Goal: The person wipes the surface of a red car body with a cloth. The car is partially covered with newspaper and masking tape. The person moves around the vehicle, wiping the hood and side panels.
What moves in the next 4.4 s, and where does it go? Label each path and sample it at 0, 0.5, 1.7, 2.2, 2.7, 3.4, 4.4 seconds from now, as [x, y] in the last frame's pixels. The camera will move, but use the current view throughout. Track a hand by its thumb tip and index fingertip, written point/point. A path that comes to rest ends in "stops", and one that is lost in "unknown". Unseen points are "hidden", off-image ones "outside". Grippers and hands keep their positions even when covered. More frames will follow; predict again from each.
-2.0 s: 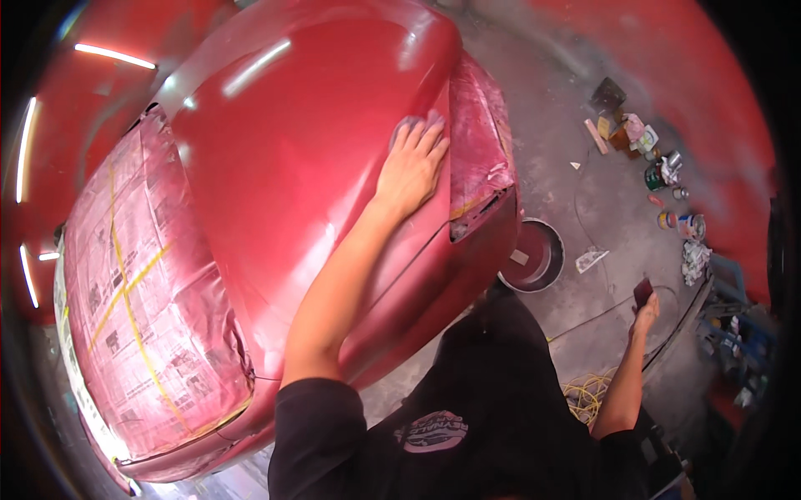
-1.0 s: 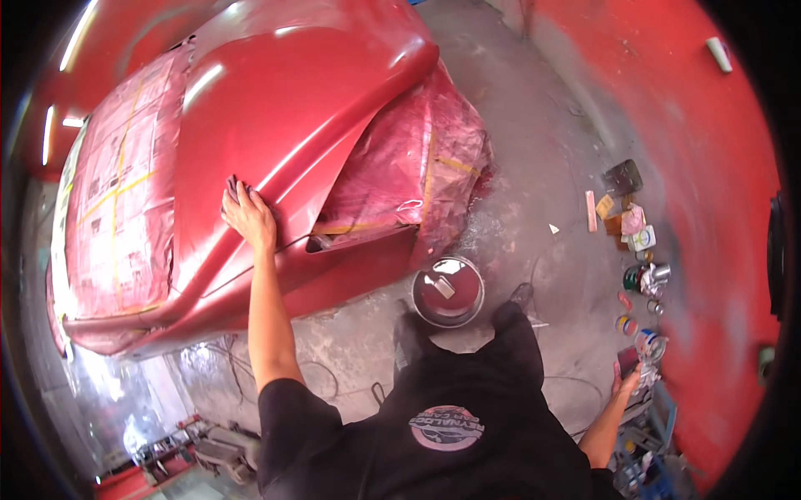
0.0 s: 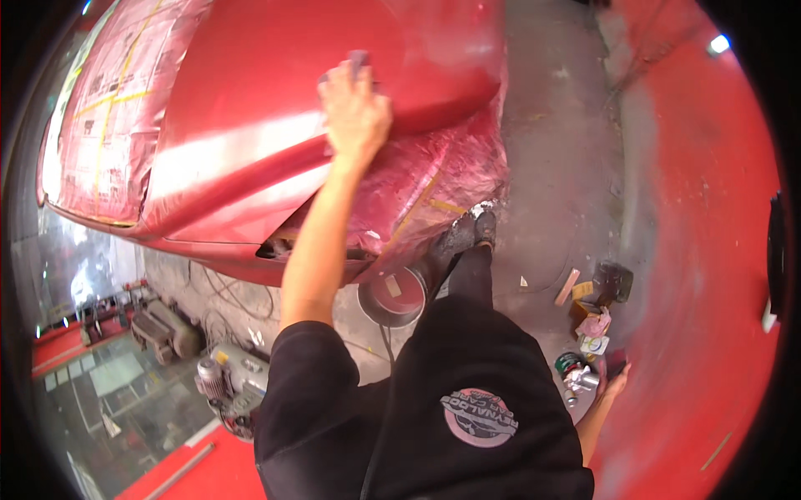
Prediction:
purple-stained wiping cloth: [355, 67] [525, 128] [365, 55] outside outside outside outside
sanding block with sandpaper: [615, 367] [662, 244] [650, 114] [610, 38] [603, 31] [597, 33] outside
left hand: [374, 94]/[364, 68] [521, 148]/[528, 133] [389, 54]/[358, 51] outside outside outside outside
right hand: [631, 364]/[625, 355] [679, 238]/[669, 231] [655, 103]/[647, 105] [615, 29]/[609, 32] [608, 22]/[600, 26] [599, 26]/[591, 30] outside

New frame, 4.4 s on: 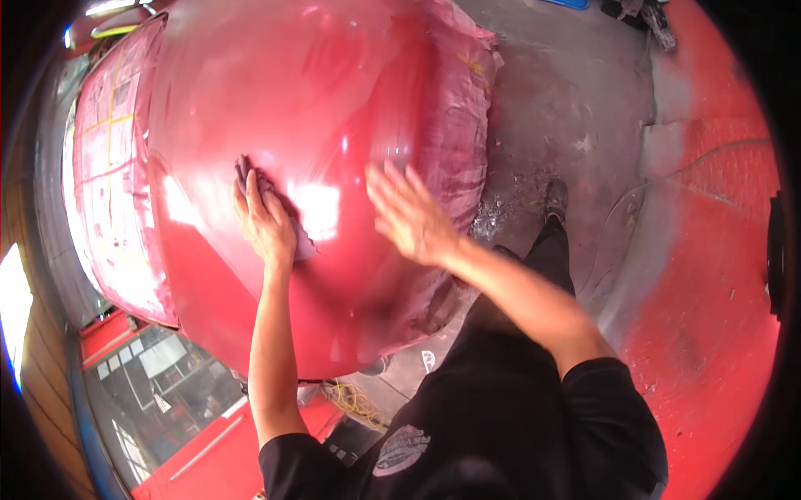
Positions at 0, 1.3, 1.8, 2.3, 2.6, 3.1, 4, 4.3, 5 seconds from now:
sanding block with sandpaper: [393, 177] [414, 83] [418, 22] [418, 43] [418, 14] [415, 59] [416, 76] [422, 44] [412, 89]
right hand: [373, 204]/[375, 160] [389, 108]/[394, 74] [390, 49]/[401, 22] [383, 77]/[398, 43] [387, 47]/[397, 20] [376, 92]/[397, 56] [379, 97]/[395, 61] [392, 55]/[404, 29] [383, 123]/[394, 82]

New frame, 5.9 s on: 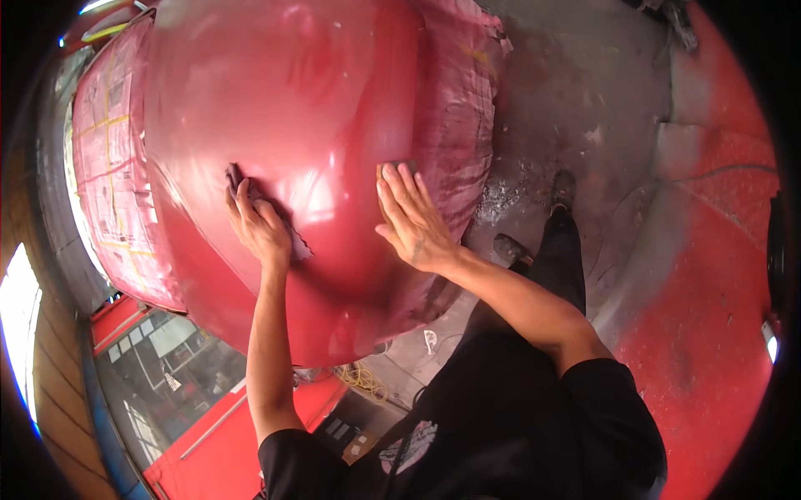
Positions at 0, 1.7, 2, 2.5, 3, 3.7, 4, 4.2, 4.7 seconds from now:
purple-stained wiping cloth: [253, 195] [253, 197] [247, 188] [361, 19] [379, 200] [386, 183] [376, 307] [370, 333] [497, 284]
sanding block with sandpaper: [396, 179] [393, 126] [412, 20] [639, 222] [628, 247] [643, 228] [624, 242] [615, 244] [498, 237]
left hand: [257, 200]/[244, 180] [259, 201]/[236, 180] [258, 188]/[235, 172] outside [392, 244]/[407, 224] [403, 197]/[415, 178] [378, 334]/[385, 319] [373, 352]/[381, 341] [485, 266]/[487, 255]
right hand: [375, 199]/[379, 152] [368, 130]/[382, 86] [402, 38]/[406, 14] [647, 218]/[640, 221] [639, 243]/[636, 244] [652, 225]/[648, 224] [640, 242]/[631, 237] [632, 243]/[620, 237] [509, 231]/[498, 211]

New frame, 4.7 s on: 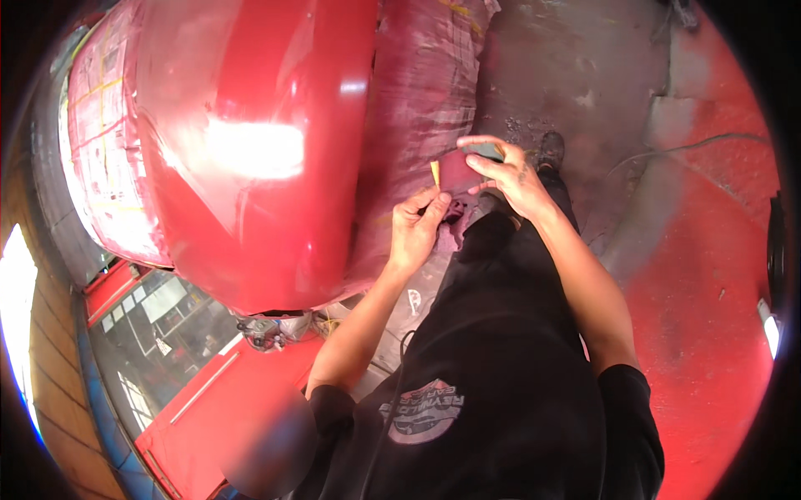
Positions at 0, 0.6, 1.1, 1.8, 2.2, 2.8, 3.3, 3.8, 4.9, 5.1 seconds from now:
purple-stained wiping cloth: [461, 217] [424, 226] [252, 217] [252, 215] [252, 214] [254, 207] [253, 216] [252, 213] [251, 211] [254, 206]
sanding block with sandpaper: [461, 169] [425, 121] [345, 158] [354, 153] [360, 157] [383, 78] [345, 172] [358, 151] [360, 158] [371, 47]
left hand: [447, 197]/[451, 188] [418, 213]/[413, 195] [239, 205]/[232, 191] stops
right hand: [471, 161]/[462, 145] [430, 114]/[427, 96] [328, 175]/[333, 137] [327, 170]/[348, 133] [335, 162]/[354, 126] [351, 107]/[369, 72] [327, 193]/[332, 159] [331, 169]/[344, 131] [335, 179]/[343, 142] [340, 90]/[356, 51]

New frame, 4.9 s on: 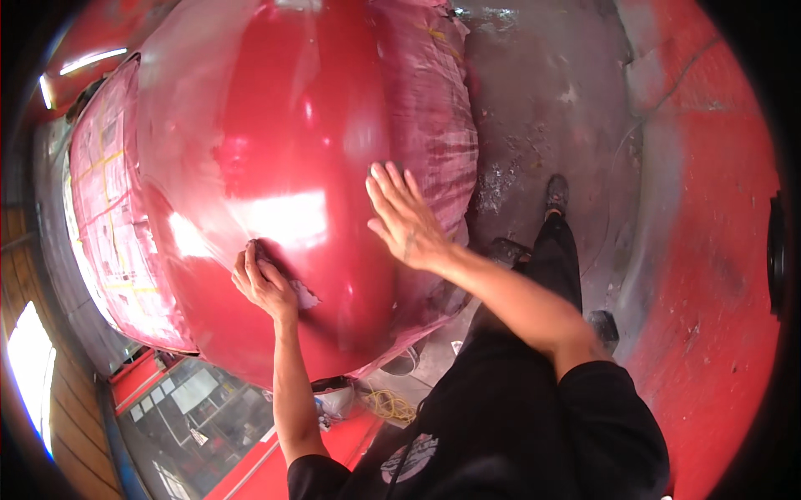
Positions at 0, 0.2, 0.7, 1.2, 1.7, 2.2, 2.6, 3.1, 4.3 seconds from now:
purple-stained wiping cloth: [275, 265] [278, 259] [275, 265] [283, 170] [365, 76] [367, 153] [385, 198] [401, 338] [277, 110]
sanding block with sandpaper: [389, 180] [378, 63] [384, 128] [496, 126] [668, 282] [647, 221] [659, 225] [631, 216] [620, 67]
left hand: [260, 261]/[252, 245] [262, 257]/[254, 239] [262, 262]/[252, 245] [276, 152]/[272, 130] [374, 124]/[388, 107] [389, 182]/[397, 164] [406, 247]/[412, 226] [406, 362]/[407, 346] [312, 118]/[286, 110]
right hand: [366, 209]/[367, 167] [355, 110]/[363, 70] [364, 169]/[370, 124] [499, 128]/[492, 111] [671, 265]/[666, 270] [663, 216]/[652, 215] [668, 215]/[660, 216] [635, 205]/[627, 204] [622, 49]/[617, 57]

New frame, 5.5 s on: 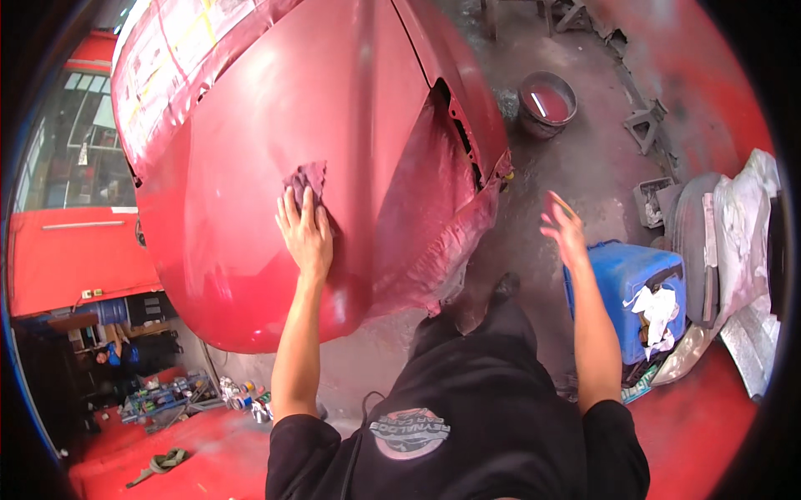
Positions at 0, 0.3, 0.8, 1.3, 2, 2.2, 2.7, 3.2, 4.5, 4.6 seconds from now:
purple-stained wiping cloth: [305, 185] [298, 150] [293, 128] [289, 133] [288, 130] [284, 133] [289, 128] [292, 132] [257, 157] [257, 157]
sanding block with sandpaper: [554, 212] [430, 117] [420, 97] [411, 123] [419, 97] [400, 138] [413, 115] [409, 85] [376, 61] [380, 67]
left hand: [318, 210]/[307, 189] [313, 174]/[299, 155] [306, 153]/[293, 136] [303, 153]/[290, 136] [297, 156]/[286, 139] [295, 157]/[284, 140] [301, 151]/[289, 133] [302, 157]/[289, 139] [271, 173]/[258, 164] [271, 172]/[258, 163]
right hand: [554, 205]/[549, 196] [422, 139]/[428, 113] [403, 122]/[417, 97] [397, 147]/[409, 121] [405, 122]/[416, 98] [400, 153]/[404, 126] [406, 143]/[412, 118] [393, 113]/[404, 87] [386, 34]/[360, 51] [389, 40]/[365, 57]

